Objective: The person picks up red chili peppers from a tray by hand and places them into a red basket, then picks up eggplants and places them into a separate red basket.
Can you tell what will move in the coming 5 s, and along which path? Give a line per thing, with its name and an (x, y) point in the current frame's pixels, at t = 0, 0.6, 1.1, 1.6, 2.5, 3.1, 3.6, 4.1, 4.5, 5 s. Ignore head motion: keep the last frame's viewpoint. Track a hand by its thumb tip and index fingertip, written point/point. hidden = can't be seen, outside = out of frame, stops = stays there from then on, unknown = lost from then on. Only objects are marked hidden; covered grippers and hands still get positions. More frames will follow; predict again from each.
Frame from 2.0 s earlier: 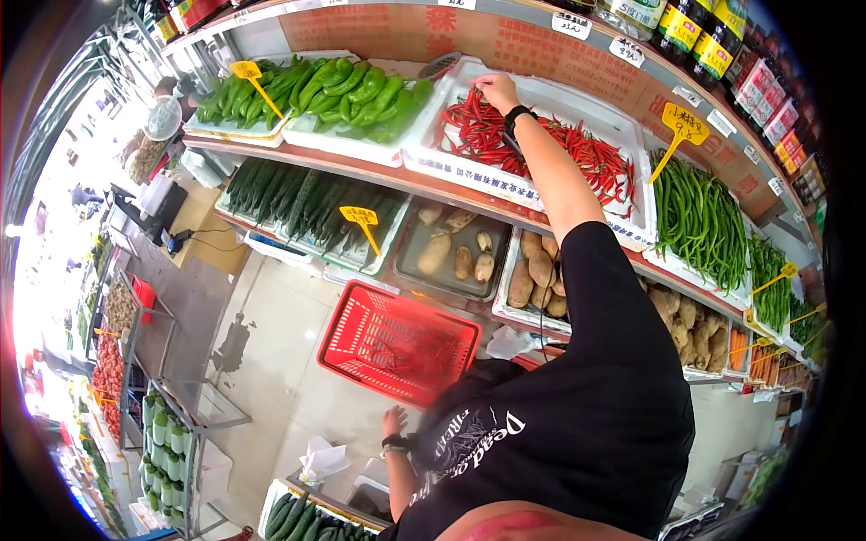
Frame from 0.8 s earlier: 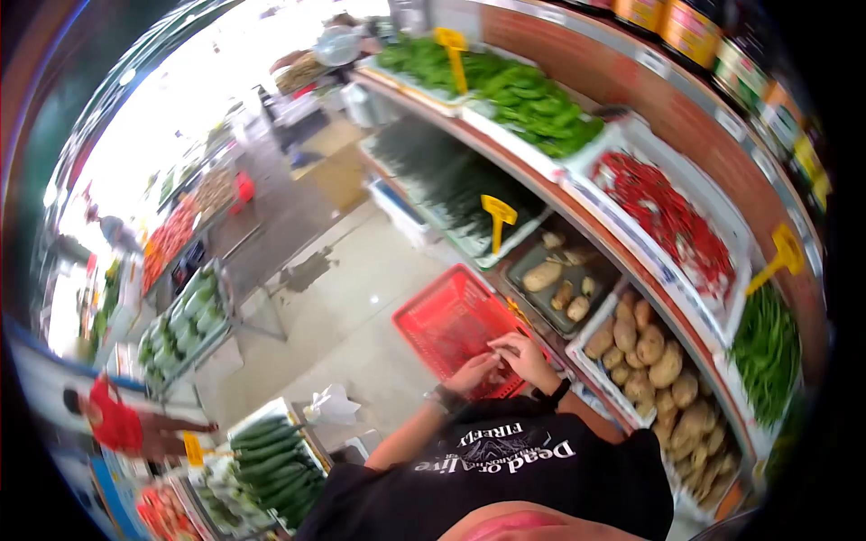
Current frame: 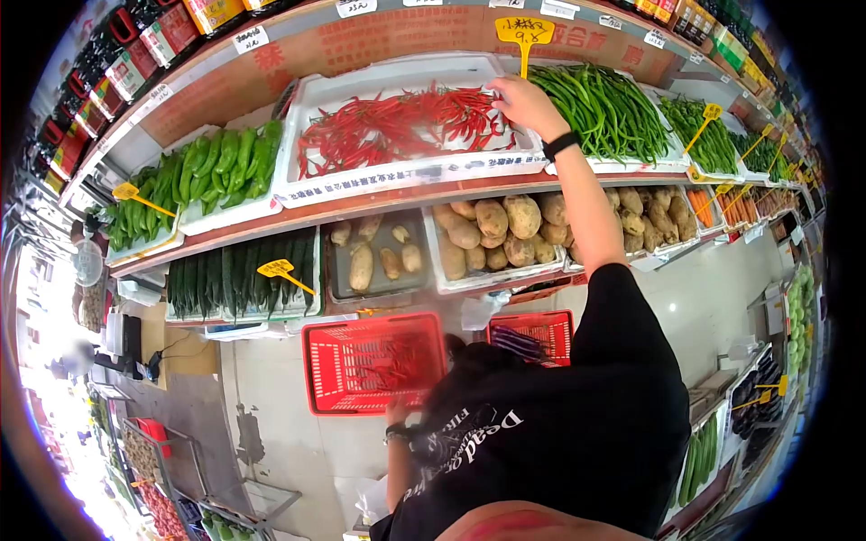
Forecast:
small bunch of red chili peppers: hidden hidden hidden hidden hidden (459, 87) (453, 89) (447, 90) (450, 72) (375, 225)
left hand: (402, 396)/(403, 395) (398, 413)/(400, 412) (398, 412)/(402, 412) (397, 411)/(401, 412) (399, 413)/(403, 412) (398, 416)/(403, 412) (405, 426)/(410, 423) (407, 431)/(413, 428) (405, 428)/(409, 425) (397, 424)/(402, 420)
right hand: (496, 102)/(491, 87) (473, 110)/(472, 112) (470, 105)/(467, 106) (442, 132)/(443, 134) (452, 131)/(448, 130) (461, 75)/(456, 76) (456, 70)/(462, 73) (445, 87)/(451, 83) (440, 48)/(440, 54) (354, 194)/(358, 205)

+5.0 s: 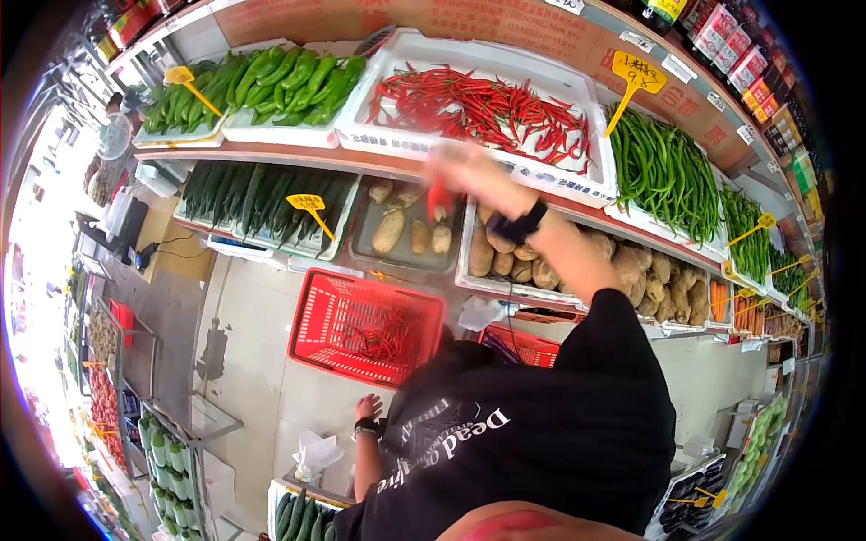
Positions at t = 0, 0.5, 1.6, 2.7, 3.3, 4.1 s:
small bunch of red chili peppers: (438, 199) (387, 342) hidden hidden hidden hidden
red chili pepper: hidden hidden (447, 80) (362, 327) (356, 351) (359, 356)
left hand: (367, 393)/(373, 392) (360, 381)/(367, 378) (367, 390)/(371, 387) (355, 334)/(366, 321) (345, 353)/(356, 343) (342, 364)/(339, 358)
right hand: (430, 160)/(429, 172) (391, 345)/(393, 338) (449, 84)/(449, 79) (369, 318)/(360, 317) (365, 342)/(363, 341) (371, 339)/(368, 337)

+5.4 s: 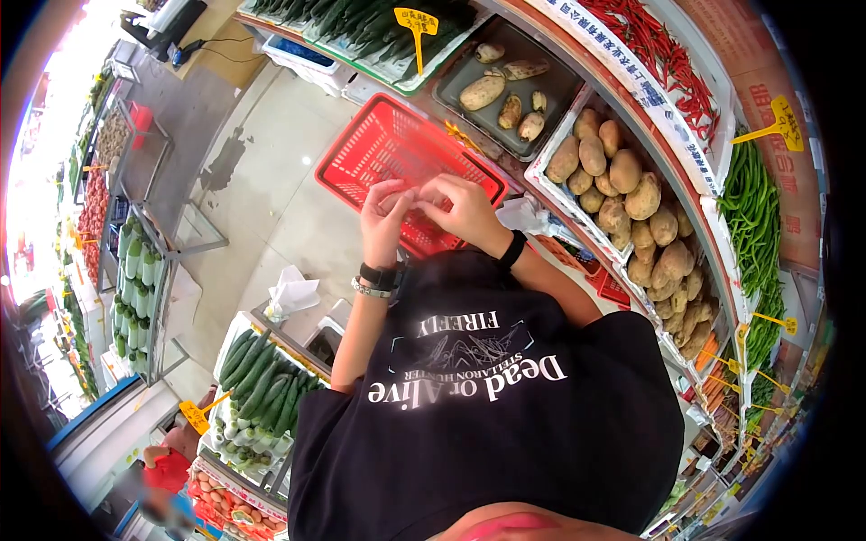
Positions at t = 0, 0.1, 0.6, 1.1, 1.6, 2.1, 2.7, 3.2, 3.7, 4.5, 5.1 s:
left hand: (407, 194)/(401, 185) (410, 195)/(403, 184) (415, 211)/(401, 188) (407, 254)/(401, 239) (410, 240)/(409, 234) (410, 241)/(403, 242) (409, 241)/(408, 242) (393, 241)/(394, 243) (391, 233)/(392, 235) (394, 240)/(394, 241) (393, 243)/(394, 244)
right hand: (422, 204)/(428, 197) (425, 200)/(431, 196) (429, 197)/(433, 191) (550, 221)/(553, 223) (534, 299)/(540, 299) (661, 247)/(659, 240) (698, 73)/(697, 57) (690, 66)/(691, 65) (734, 70)/(733, 62) (646, 54)/(656, 56) (662, 53)/(662, 52)

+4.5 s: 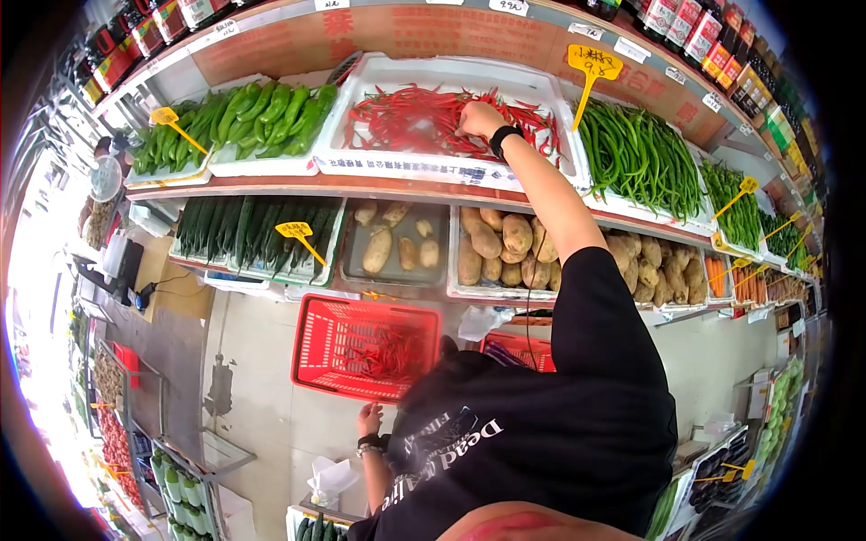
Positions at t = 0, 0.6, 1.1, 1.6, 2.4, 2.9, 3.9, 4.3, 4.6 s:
pair of red chili peppers: hidden hidden hidden hidden (476, 119) (368, 239) (354, 376) (360, 377) (376, 381)
right hand: (457, 136)/(466, 128) (463, 126)/(465, 122) (469, 114)/(471, 117) (471, 130)/(474, 133) (482, 116)/(480, 113) (398, 234)/(398, 230) (362, 371)/(358, 372) (368, 367)/(365, 366) (394, 343)/(394, 339)

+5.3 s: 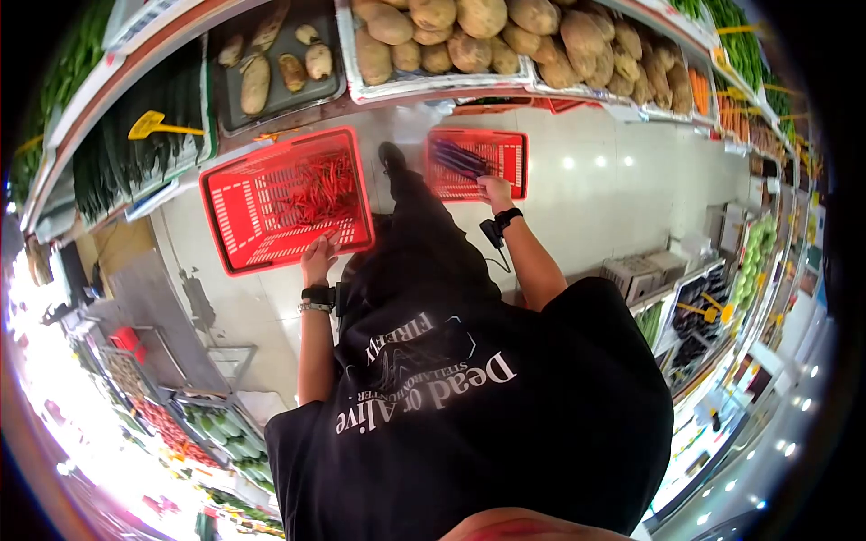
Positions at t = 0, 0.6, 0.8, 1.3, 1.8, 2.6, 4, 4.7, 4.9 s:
left hand: (323, 236)/(330, 232) (338, 246)/(338, 247) (327, 243)/(327, 237) (332, 267)/(335, 264) (325, 281)/(329, 274) (321, 283)/(327, 275) (321, 278)/(326, 271) stops
right hand: (478, 179)/(477, 177) (510, 199)/(510, 200) (515, 193)/(515, 191) (476, 143)/(472, 142) unknown

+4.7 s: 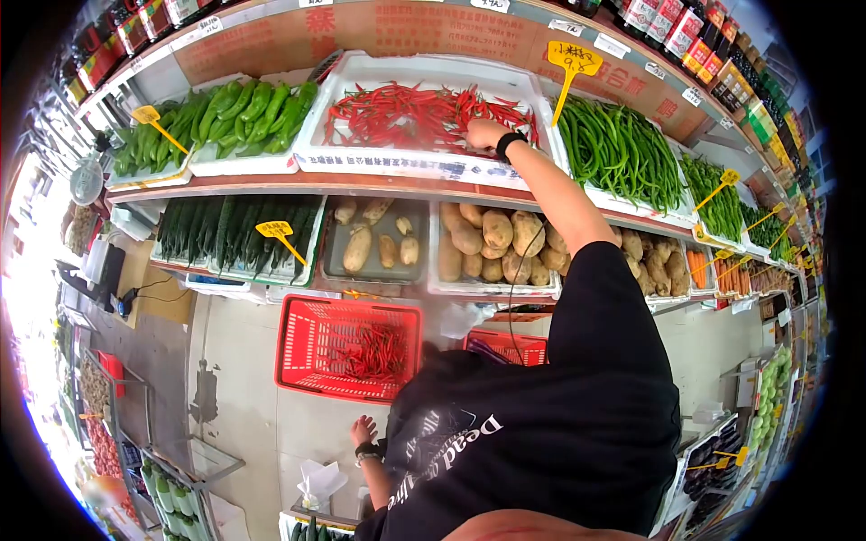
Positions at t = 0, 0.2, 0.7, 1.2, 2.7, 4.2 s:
right hand: (466, 138)/(474, 141) (470, 127)/(478, 137) (491, 109)/(493, 115) (482, 141)/(493, 136) (475, 115)/(479, 113) (476, 101)/(474, 98)

